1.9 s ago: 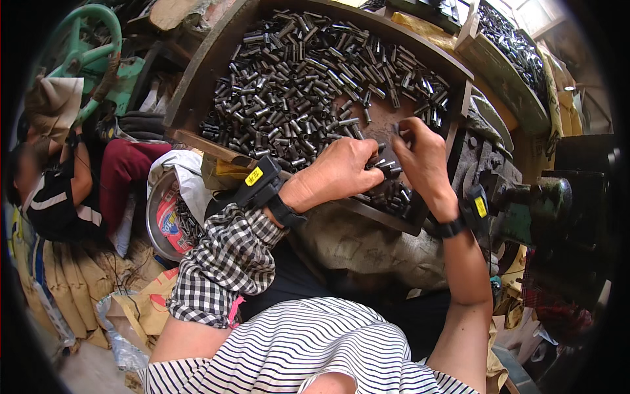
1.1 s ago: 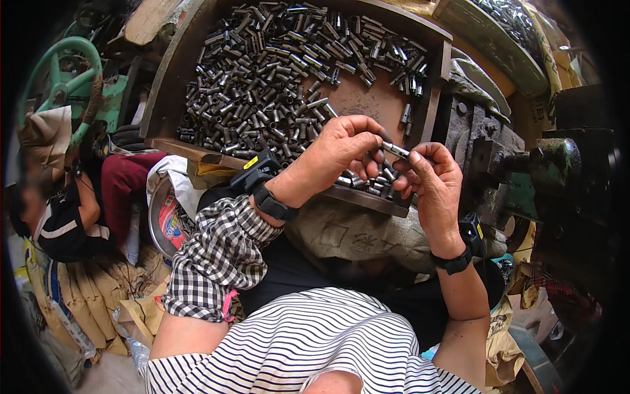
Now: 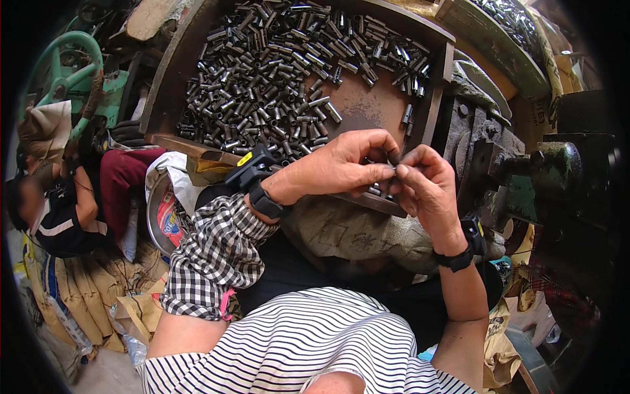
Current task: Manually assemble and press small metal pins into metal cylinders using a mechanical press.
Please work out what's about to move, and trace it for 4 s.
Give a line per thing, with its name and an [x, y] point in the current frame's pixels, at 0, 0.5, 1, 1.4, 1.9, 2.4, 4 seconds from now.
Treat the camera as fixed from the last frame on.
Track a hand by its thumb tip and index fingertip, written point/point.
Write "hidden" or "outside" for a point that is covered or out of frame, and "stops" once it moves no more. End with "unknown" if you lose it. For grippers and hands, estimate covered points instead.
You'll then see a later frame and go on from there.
small metal cylinder: [389, 167] [349, 118] hidden hidden hidden hidden hidden
small metal cylinder with pin: hidden hidden [407, 162] [399, 167] [399, 157] [400, 157] [390, 144]
left hand: [394, 168]/[395, 162] [339, 111]/[353, 106] [337, 143]/[336, 131] [349, 138]/[344, 130] [384, 148]/[389, 145] [388, 146]/[390, 147] [382, 139]/[377, 136]
right hand: [408, 163]/[408, 167] [402, 116]/[401, 107] [403, 167]/[409, 152] [409, 162]/[408, 157] [418, 156]/[414, 158] [421, 155]/[416, 157] [564, 321]/[572, 308]

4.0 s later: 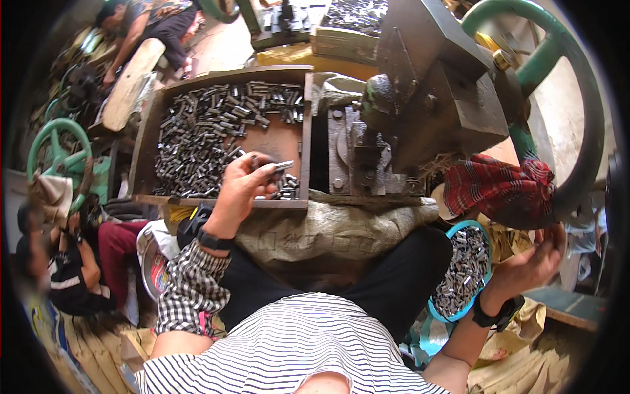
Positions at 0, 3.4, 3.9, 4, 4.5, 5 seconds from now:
small metal sleeve: hidden hidden hidden hidden [287, 183] [289, 165]
left hand: [272, 164]/[272, 163] [249, 181]/[248, 170] [273, 172]/[268, 168] [273, 172]/[270, 168] [281, 174]/[276, 166] [270, 160]/[277, 160]

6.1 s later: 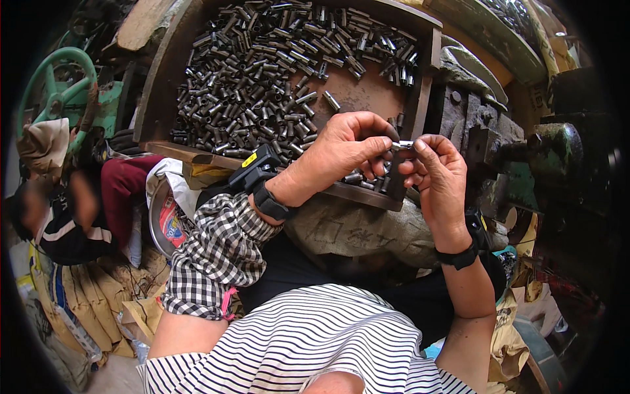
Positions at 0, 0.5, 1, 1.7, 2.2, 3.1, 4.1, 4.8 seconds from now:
small metal sleeve: [405, 145] [402, 160] hidden hidden hidden hidden hidden hidden
small metal cylinder with pin: hidden hidden hidden hidden [366, 117] [404, 158] [411, 165] [395, 153]
left hand: [390, 139]/[394, 138] [392, 153]/[397, 134] [349, 119]/[354, 112] [345, 146]/[339, 138] [347, 126]/[344, 121] [391, 145]/[393, 146] [398, 157]/[400, 158] [376, 141]/[377, 137]
right hand: [426, 141]/[422, 141] [413, 155]/[412, 156] [411, 135]/[411, 137] [372, 118]/[377, 115] [371, 127]/[379, 116] [421, 159]/[411, 161] [428, 160]/[420, 164] [425, 177]/[431, 170]

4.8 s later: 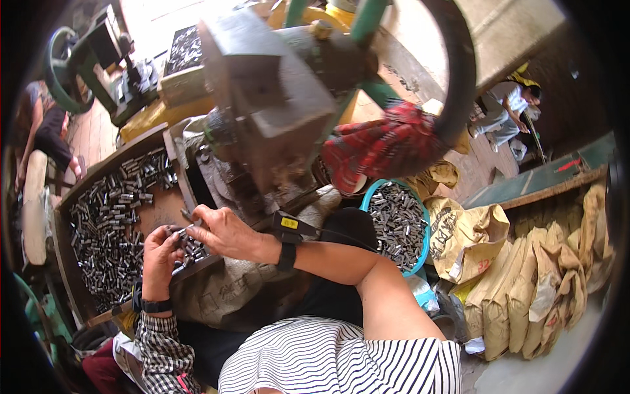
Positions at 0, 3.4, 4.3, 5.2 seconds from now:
green press handwheel with red cloth: [418, 64] [455, 133] [410, 136] [365, 157]
small metal cylinder with pin: [181, 232] [226, 176] hidden hidden
left hand: [174, 234]/[175, 230] [222, 179]/[224, 175] [188, 250]/[178, 243] [186, 241]/[180, 240]
right hand: [194, 232]/[200, 223] [471, 115]/[474, 98] [432, 146]/[470, 121] [194, 223]/[192, 215]

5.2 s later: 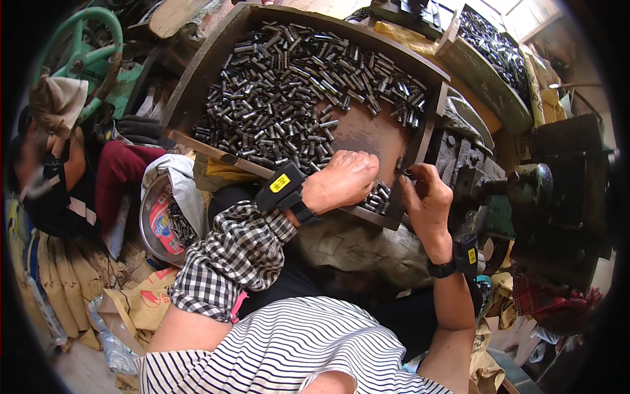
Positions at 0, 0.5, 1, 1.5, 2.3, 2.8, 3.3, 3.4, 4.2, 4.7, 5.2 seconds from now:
small metal cylinder with pin: [405, 174] [404, 189] [396, 186] [403, 188] [404, 194] [391, 195] hidden hidden hidden hidden hidden
left hand: [369, 177]/[364, 169] [391, 175]/[392, 174] [387, 176]/[392, 176] [395, 177]/[398, 176] [401, 187]/[398, 188] [392, 208]/[395, 192] [325, 119]/[334, 112] [318, 119]/[327, 112] [323, 150]/[312, 138] [316, 147]/[310, 136] [376, 175]/[371, 169]
right hand: [406, 180]/[412, 173] [408, 197]/[406, 191] [409, 191]/[400, 190] [418, 188]/[406, 189] [419, 190]/[417, 192] [397, 196]/[404, 196] [395, 83]/[413, 77] [392, 81]/[411, 77] [414, 139]/[421, 126] [392, 183]/[389, 178] [397, 191]/[402, 187]

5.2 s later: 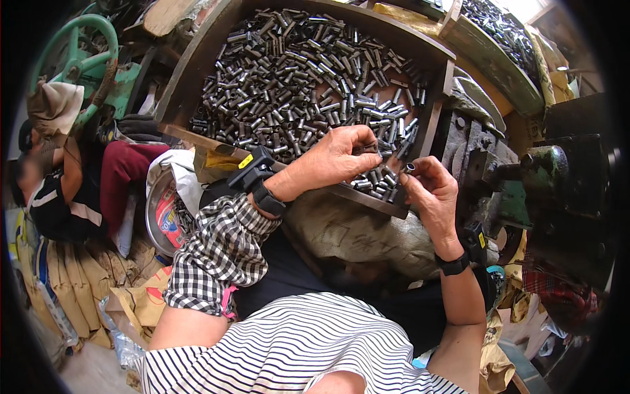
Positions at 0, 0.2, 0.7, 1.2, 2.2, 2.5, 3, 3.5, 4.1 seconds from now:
small metal cylinder with pin: [408, 168] [406, 162] [398, 164] [398, 166] [405, 161] [402, 163] [409, 169] [402, 172] [381, 209]
left hand: [380, 159]/[375, 153] [385, 153]/[388, 153] [388, 152]/[391, 153] [390, 151]/[390, 154] [393, 147]/[393, 150] [396, 150]/[394, 154] [409, 169]/[406, 165] [397, 169]/[396, 167] [367, 210]/[366, 201]
right hand: [404, 176]/[409, 172] [403, 171]/[405, 159] [418, 161]/[415, 160] [417, 167]/[416, 165] [424, 160]/[421, 162] [419, 163]/[416, 167] [422, 165]/[421, 167] [415, 175]/[411, 176] [560, 312]/[569, 301]

